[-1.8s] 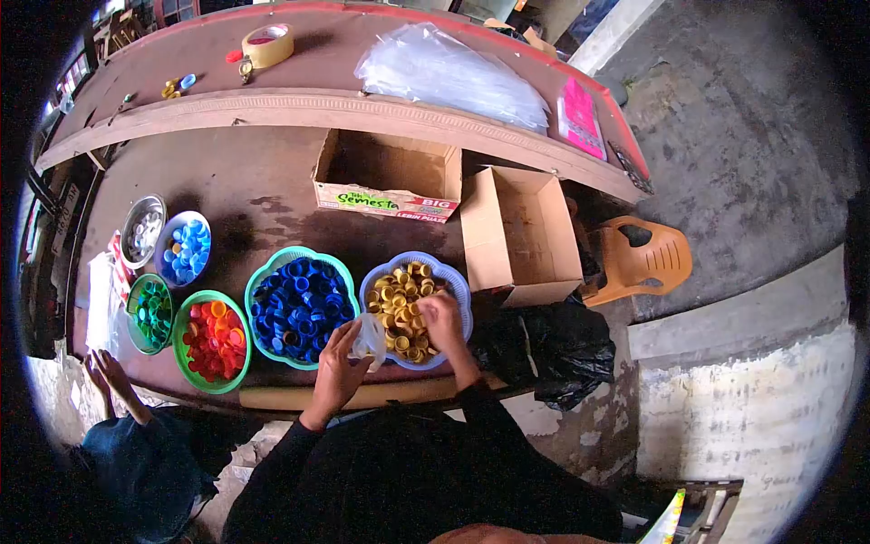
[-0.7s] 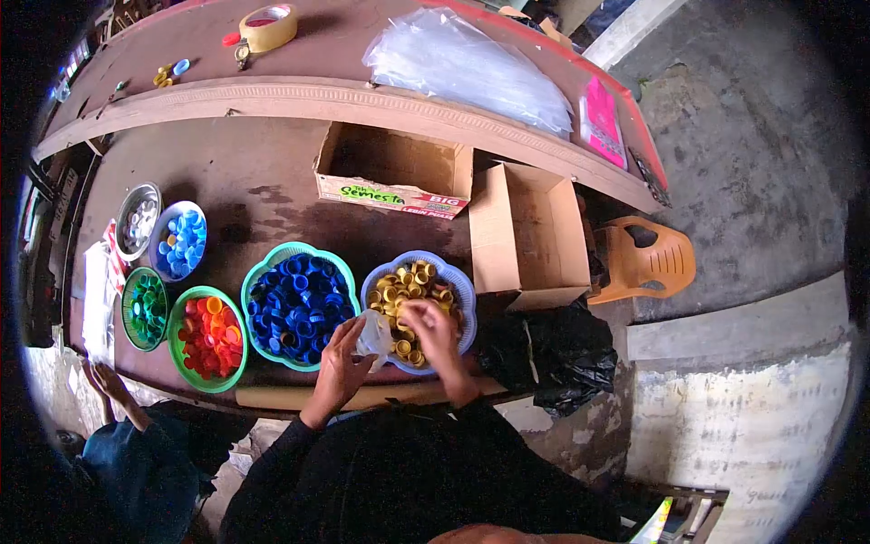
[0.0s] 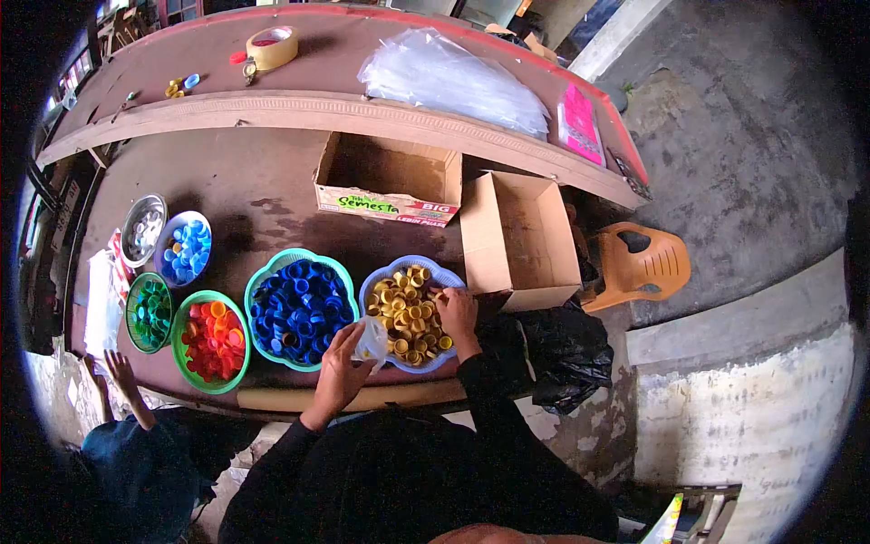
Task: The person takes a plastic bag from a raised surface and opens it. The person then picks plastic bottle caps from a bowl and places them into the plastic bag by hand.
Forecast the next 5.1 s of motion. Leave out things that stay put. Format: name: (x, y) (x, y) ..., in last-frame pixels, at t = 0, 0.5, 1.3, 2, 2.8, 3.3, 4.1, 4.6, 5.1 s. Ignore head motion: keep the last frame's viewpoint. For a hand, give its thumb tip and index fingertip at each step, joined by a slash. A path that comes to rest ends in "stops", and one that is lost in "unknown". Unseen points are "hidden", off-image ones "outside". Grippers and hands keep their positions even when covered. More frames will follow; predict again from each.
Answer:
right hand: (439, 296)/(446, 291) (440, 311)/(438, 301) (445, 308)/(442, 301) (443, 312)/(448, 306) (420, 283)/(420, 282) (417, 286)/(423, 281) (409, 307)/(406, 306) (396, 293)/(395, 290) (404, 281)/(407, 275)

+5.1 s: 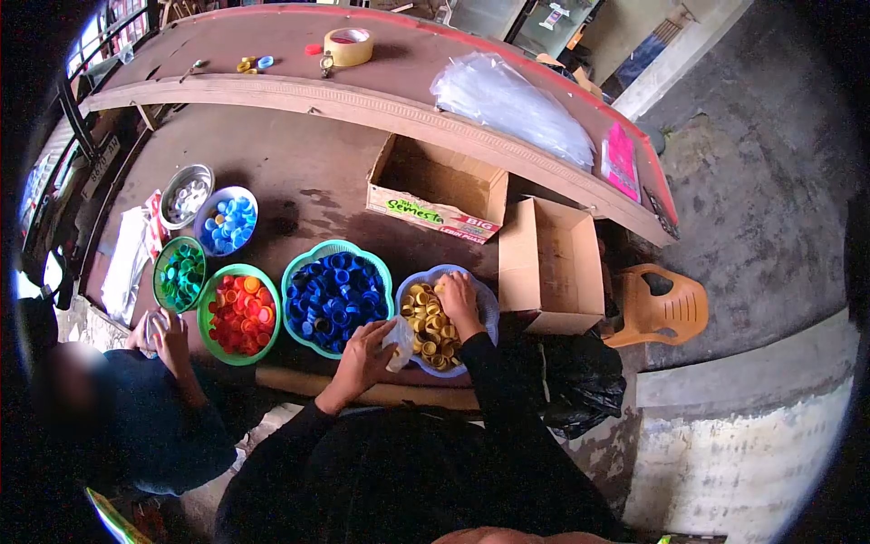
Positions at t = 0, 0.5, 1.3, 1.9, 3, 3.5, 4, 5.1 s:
clear plastic bag: (398, 343) (397, 353) (416, 370) (435, 372) (411, 340) (415, 342) (421, 346) (430, 335)
left hand: (393, 350)/(395, 319) (393, 348)/(396, 325) (400, 399)/(408, 376) (391, 402)/(402, 385) (383, 383)/(385, 364) (403, 378)/(402, 364) (392, 387)/(396, 369) (405, 343)/(412, 342)
right hand: (441, 288)/(444, 283) (401, 363)/(402, 348) (448, 358)/(448, 349) (490, 336)/(491, 323) (631, 418)/(610, 287) (436, 323)/(457, 292) (475, 333)/(473, 302) (461, 323)/(457, 298)

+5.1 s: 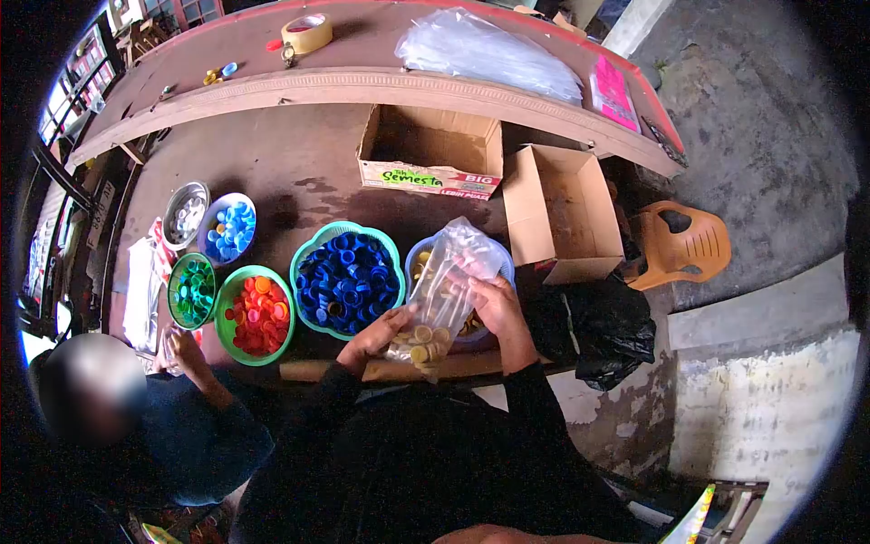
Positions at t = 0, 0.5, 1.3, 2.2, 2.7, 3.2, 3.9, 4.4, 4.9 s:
clear plastic bag: (442, 299) (444, 306) (441, 313) (437, 319) (407, 331) (401, 295) (420, 336) (439, 348) (449, 348)
left hand: (417, 311)/(426, 310) (421, 343)/(425, 320) (419, 325)/(426, 323) (421, 308)/(434, 314) (388, 287)/(416, 293) (375, 283)/(403, 285) (402, 293)/(428, 308) (435, 327)/(441, 321) (455, 340)/(459, 333)
right hand: (471, 281)/(464, 257) (475, 289)/(471, 265) (475, 293)/(467, 265) (460, 304)/(446, 281) (404, 259)/(411, 247) (411, 187)/(416, 177) (454, 314)/(432, 309) (468, 326)/(464, 293) (467, 321)/(467, 306)

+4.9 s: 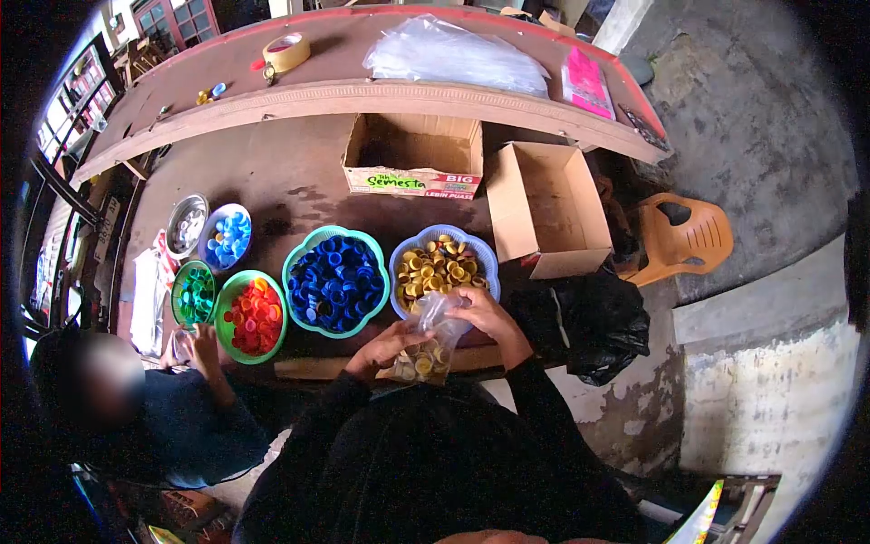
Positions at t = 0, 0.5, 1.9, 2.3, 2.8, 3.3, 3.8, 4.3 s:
clear plastic bag: (427, 340) (422, 346) (519, 258) (491, 267) (662, 278) (569, 210) (551, 214) (539, 192)
left hand: (430, 332)/(437, 326) (418, 339)/(427, 325) (485, 280)/(472, 273) (499, 276)/(487, 255) (445, 276)/(446, 271) (439, 285)/(441, 282) (435, 285)/(438, 284) (433, 273)/(433, 271)
right hand: (444, 314)/(445, 299) (434, 359)/(424, 331) (538, 244)/(526, 250) (508, 270)/(503, 261) (608, 235)/(600, 229) (603, 216)/(597, 209) (554, 207)/(558, 203) (527, 185)/(532, 185)

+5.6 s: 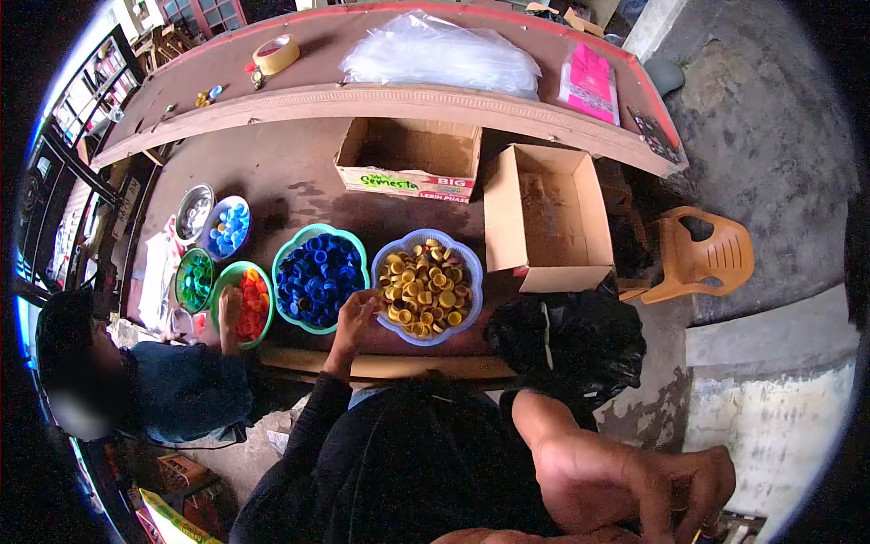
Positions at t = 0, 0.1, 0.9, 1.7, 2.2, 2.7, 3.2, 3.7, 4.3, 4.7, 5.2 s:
clear plastic bag: hidden hidden hidden hidden (359, 36) (389, 273) (389, 307) (346, 349) (332, 362) (356, 356) (362, 341)
left hand: (372, 298)/(376, 291) (368, 299)/(373, 293) (346, 279)/(351, 272) (400, 62)/(395, 50) (371, 14)/(363, 14) (384, 309)/(385, 301) (359, 335)/(359, 337) (333, 353)/(315, 345) (316, 351)/(308, 342) (337, 340)/(347, 335) (348, 326)/(360, 309)
right hand: outside/(708, 539) outside outside (537, 434)/(605, 412) (494, 312)/(521, 290) (376, 343)/(391, 310) (375, 369)/(385, 337) (357, 362)/(359, 355) (344, 349)/(343, 345) (367, 338)/(371, 325) (400, 321)/(405, 304)

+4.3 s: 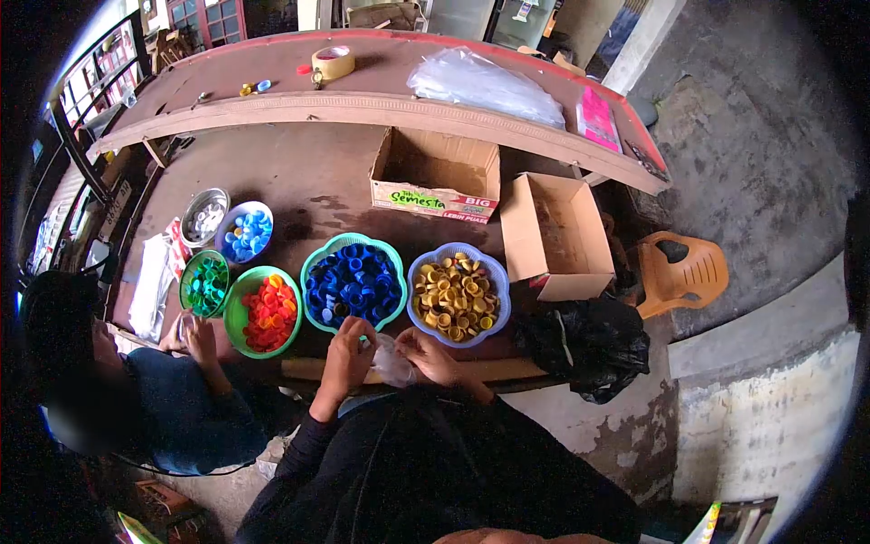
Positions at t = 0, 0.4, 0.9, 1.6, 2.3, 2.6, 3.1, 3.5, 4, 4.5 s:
clear plastic bag: (390, 359) (408, 355) (411, 342) (414, 336) (427, 308) (413, 324) (414, 324) (414, 329) (414, 330) (416, 318)
gold bottle cap: hidden hidden hidden (455, 306) (429, 297) (410, 324) (415, 326) (411, 333) hidden hidden
gold bottle cap: hidden hidden hidden hidden hidden hidden (454, 313) (455, 309) (457, 303) (458, 293)
left hand: (377, 345)/(371, 336) (392, 338)/(402, 333) (395, 328)/(408, 310) (408, 313)/(421, 295) (407, 303)/(424, 278) (393, 326)/(409, 303) (394, 323)/(405, 304) (398, 331)/(411, 309) (398, 330)/(410, 308) (399, 313)/(408, 292)
right hand: (399, 347)/(396, 343) (417, 339)/(420, 326) (442, 324)/(447, 308) (450, 312)/(460, 297) (436, 301)/(433, 288) (456, 314)/(458, 305) (450, 321)/(457, 304) (456, 309)/(458, 297) (460, 301)/(463, 298) (464, 298)/(466, 292)

